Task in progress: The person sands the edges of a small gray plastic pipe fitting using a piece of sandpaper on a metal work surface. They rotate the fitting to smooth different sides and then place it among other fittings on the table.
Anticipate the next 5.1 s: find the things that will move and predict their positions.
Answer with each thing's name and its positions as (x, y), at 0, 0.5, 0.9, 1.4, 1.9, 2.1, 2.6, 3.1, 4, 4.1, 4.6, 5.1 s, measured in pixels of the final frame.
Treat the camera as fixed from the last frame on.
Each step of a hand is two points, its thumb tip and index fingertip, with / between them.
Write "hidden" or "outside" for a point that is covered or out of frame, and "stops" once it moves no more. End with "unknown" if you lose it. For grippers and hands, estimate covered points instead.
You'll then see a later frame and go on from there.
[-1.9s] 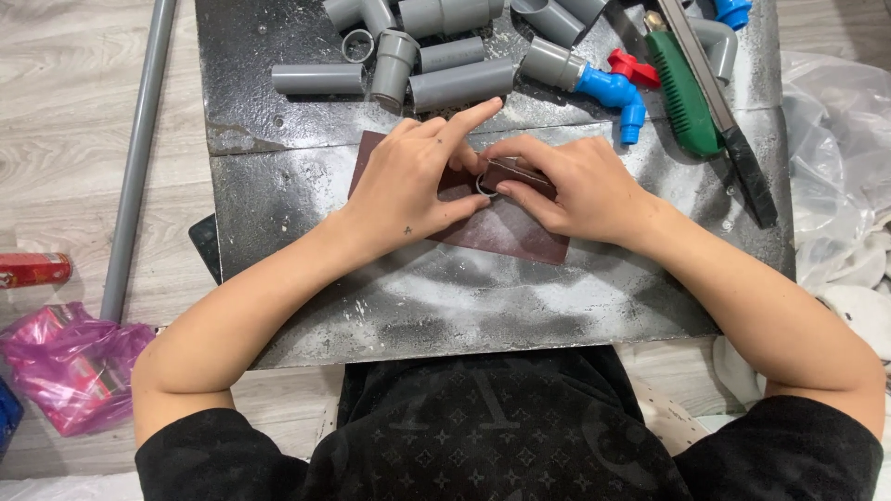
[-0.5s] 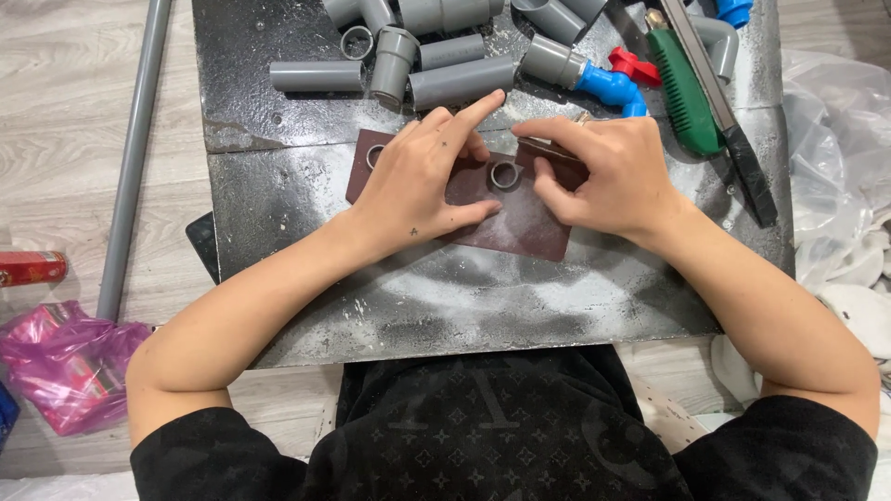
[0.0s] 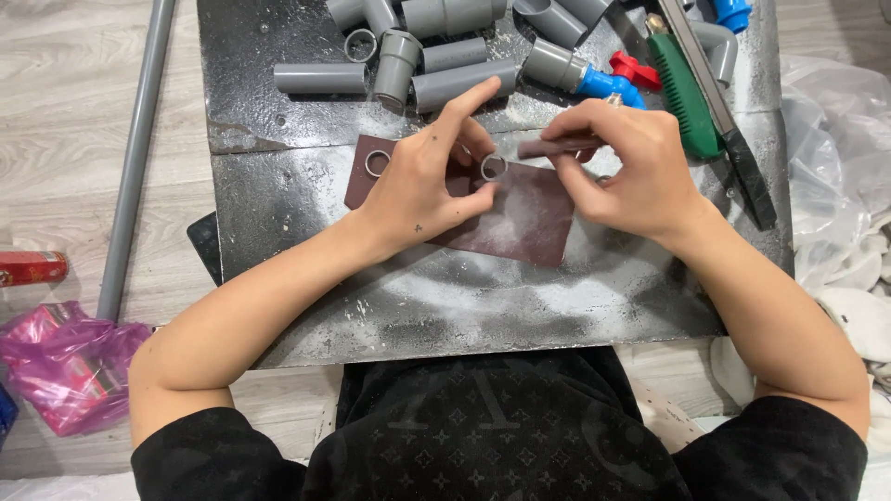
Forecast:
small gray plastic pipe ring: (493, 167) (500, 172) (511, 170) (506, 161) (511, 142) (516, 147) (509, 160) (520, 147) (514, 155) (513, 153) (513, 141) (527, 149)
small folded piece of sandpaper: (557, 146) (543, 175) (548, 174) (542, 163) (561, 145) (560, 146) (566, 144) (567, 145) (557, 149) (556, 150) (567, 145) (572, 148)
left hand: (492, 189)/(495, 83) (498, 190)/(524, 98) (500, 185)/(525, 100) (499, 176)/(518, 92) (500, 157)/(509, 69) (505, 158)/(524, 80) (505, 163)/(530, 93) (506, 154)/(518, 71) (506, 162)/(531, 84) (507, 161)/(526, 84) (508, 158)/(521, 80) (519, 159)/(540, 107)
right hand: (563, 155)/(552, 139) (526, 188)/(523, 164) (519, 179)/(539, 173) (517, 160)/(541, 170) (546, 137)/(532, 134) (522, 138)/(527, 137) (544, 139)/(539, 143) (532, 143)/(540, 141) (526, 143)/(534, 148) (532, 140)/(539, 149) (546, 132)/(540, 138) (534, 135)/(546, 141)

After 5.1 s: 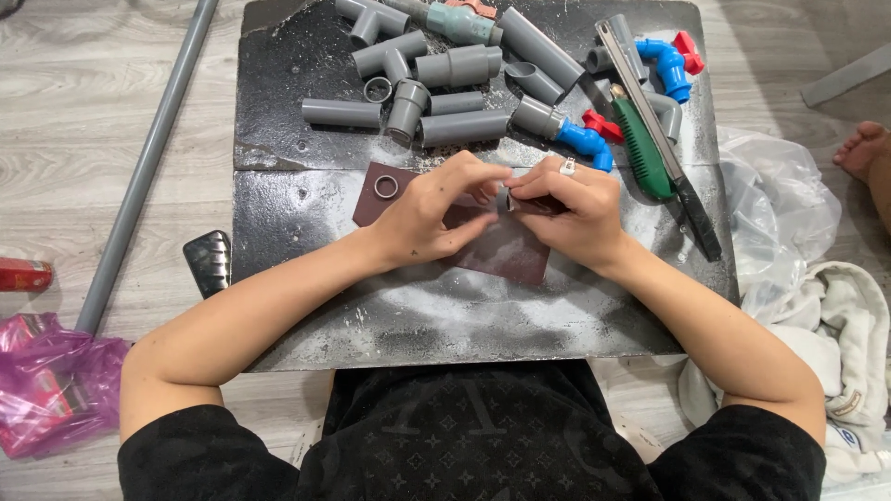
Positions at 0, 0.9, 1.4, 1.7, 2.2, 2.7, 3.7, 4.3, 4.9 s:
small gray plastic pipe ring: (504, 200) (503, 204) (502, 203) (502, 213) (500, 211) (500, 218) (503, 221) (501, 218) (496, 203)
small folded piece of sandpaper: (537, 205) (532, 215) (532, 214) (526, 224) (523, 223) (522, 228) (526, 229) (529, 228) (544, 213)
left hand: (497, 209)/(514, 169) (499, 210)/(507, 168) (497, 208)/(505, 171) (499, 214)/(508, 183) (499, 216)/(509, 178) (500, 226)/(509, 180) (502, 230)/(514, 181) (502, 229)/(510, 177) (502, 215)/(508, 190)
right hand: (508, 193)/(517, 197) (507, 197)/(512, 209) (515, 200)/(518, 208) (509, 203)/(512, 215) (510, 208)/(509, 219) (511, 210)/(510, 218) (507, 212)/(514, 226) (513, 205)/(519, 223) (526, 204)/(523, 205)

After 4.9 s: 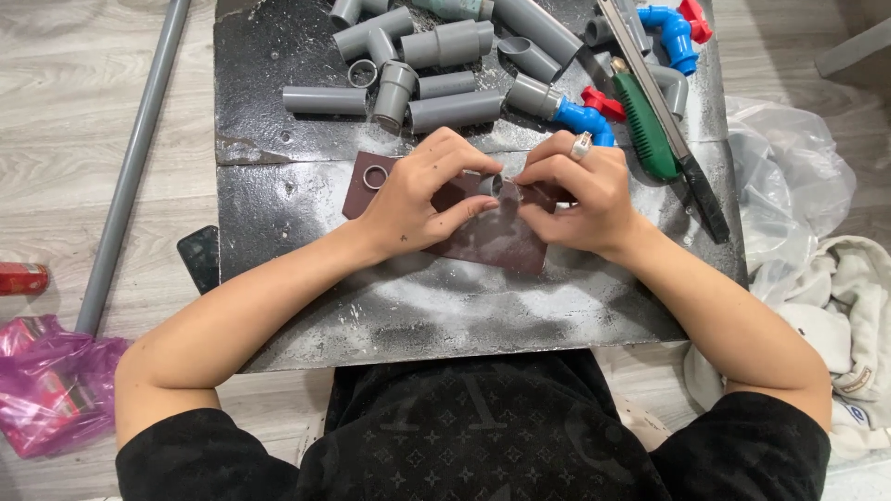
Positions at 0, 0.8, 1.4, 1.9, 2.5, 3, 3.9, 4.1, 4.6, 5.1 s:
small gray plastic pipe ring: (491, 184) (481, 191) (482, 194) (484, 194) (481, 199) (479, 199) (478, 200) stops
small folded piece of sandpaper: (544, 192) (537, 184) (512, 207) (519, 201) (506, 208) (501, 205) (494, 203) (491, 205) hidden hidden
left hand: (499, 196)/(504, 168) (495, 205)/(501, 161) (478, 201)/(502, 144) (479, 203)/(500, 150) (472, 212)/(499, 152) (469, 212)/(500, 145) (468, 217)/(498, 146) (468, 216)/(494, 146) stops
right hand: (524, 183)/(521, 185) (522, 181)/(519, 174) (502, 201)/(503, 197) (504, 199)/(513, 191) (508, 187)/(502, 196) (505, 185)/(495, 197) (495, 181)/(487, 189) (493, 187)/(485, 194) (481, 191)/(476, 199) (481, 194)/(472, 200)

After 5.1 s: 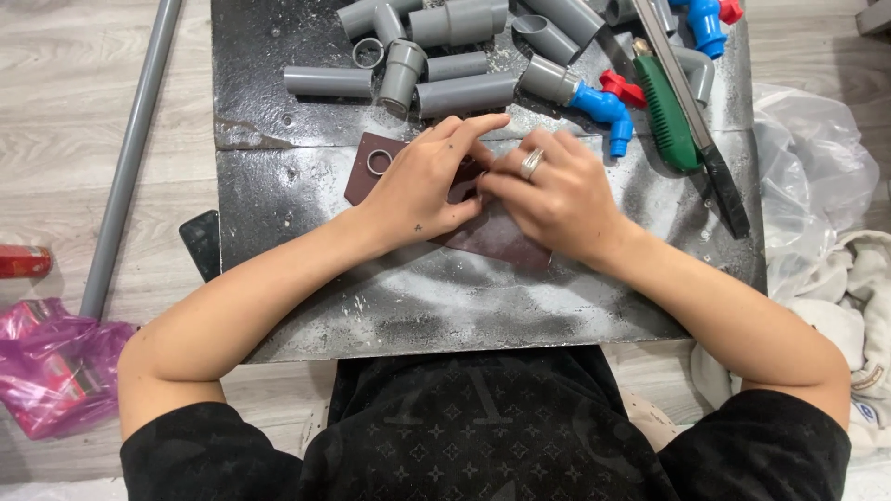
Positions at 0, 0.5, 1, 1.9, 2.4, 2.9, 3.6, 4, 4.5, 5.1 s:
right hand: (493, 174)/(484, 180) (495, 172)/(486, 182) (497, 173)/(493, 177) (498, 178)/(487, 185) (504, 160)/(499, 168) (505, 167)/(495, 164) (486, 190)/(483, 175) (493, 174)/(484, 160) (490, 189)/(482, 172) (501, 183)/(501, 169)

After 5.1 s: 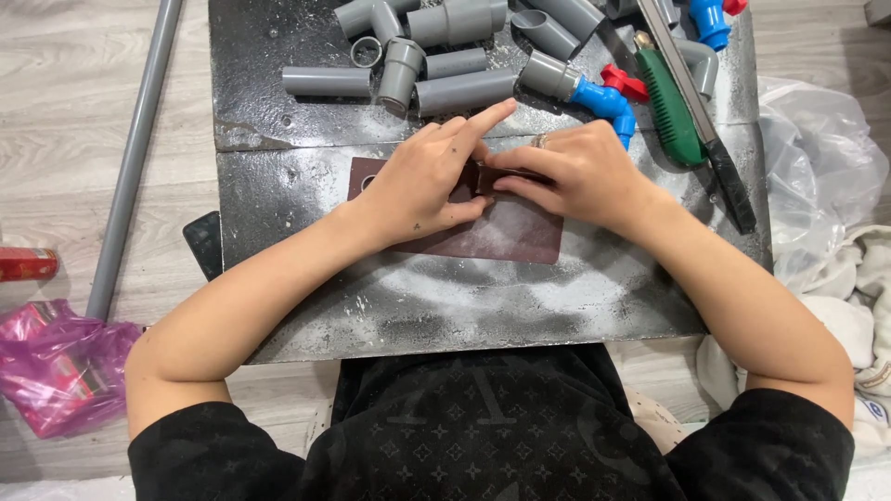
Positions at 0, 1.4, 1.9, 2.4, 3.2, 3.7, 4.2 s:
small folded piece of sandpaper: (510, 177) (491, 182) (483, 183) (497, 187) (545, 157) (529, 172) (533, 173)
left hand: (481, 200)/(508, 104) (480, 199)/(510, 102) (479, 202)/(510, 103) (480, 204)/(512, 101) (476, 188)/(507, 107) (489, 184)/(519, 137) (491, 190)/(509, 146)
right hand: (503, 176)/(503, 162) (502, 179)/(495, 170) (487, 178)/(477, 171) (512, 181)/(502, 175) (536, 160)/(527, 145) (509, 182)/(519, 157) (509, 184)/(511, 159)

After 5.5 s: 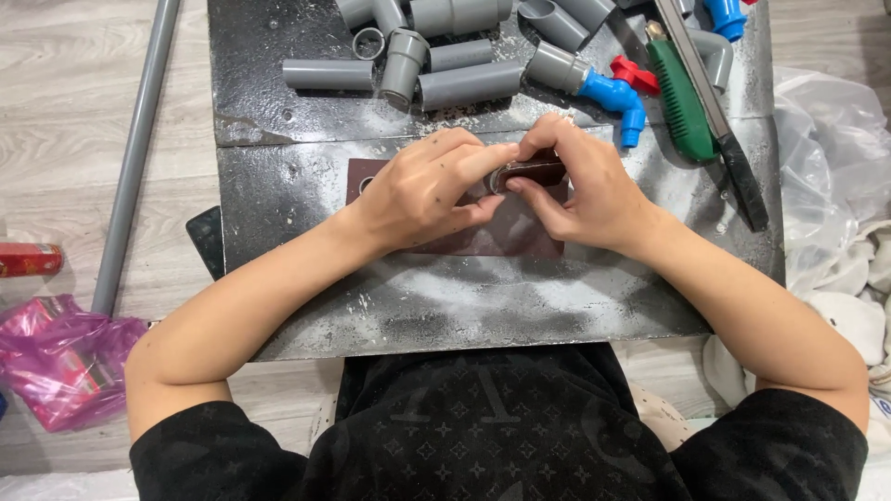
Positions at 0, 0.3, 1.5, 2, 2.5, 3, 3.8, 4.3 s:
left hand: (501, 180)/(517, 141) (501, 183)/(518, 140) (500, 195)/(509, 131) (498, 189)/(509, 132) (501, 179)/(522, 126) (507, 191)/(515, 119) (507, 198)/(508, 123) (499, 196)/(501, 111)
right hand: (513, 178)/(521, 155) (496, 186)/(510, 159) (509, 183)/(519, 163) (504, 184)/(512, 164) (496, 186)/(506, 170) (494, 182)/(507, 160) (514, 176)/(521, 160) (521, 172)/(536, 155)

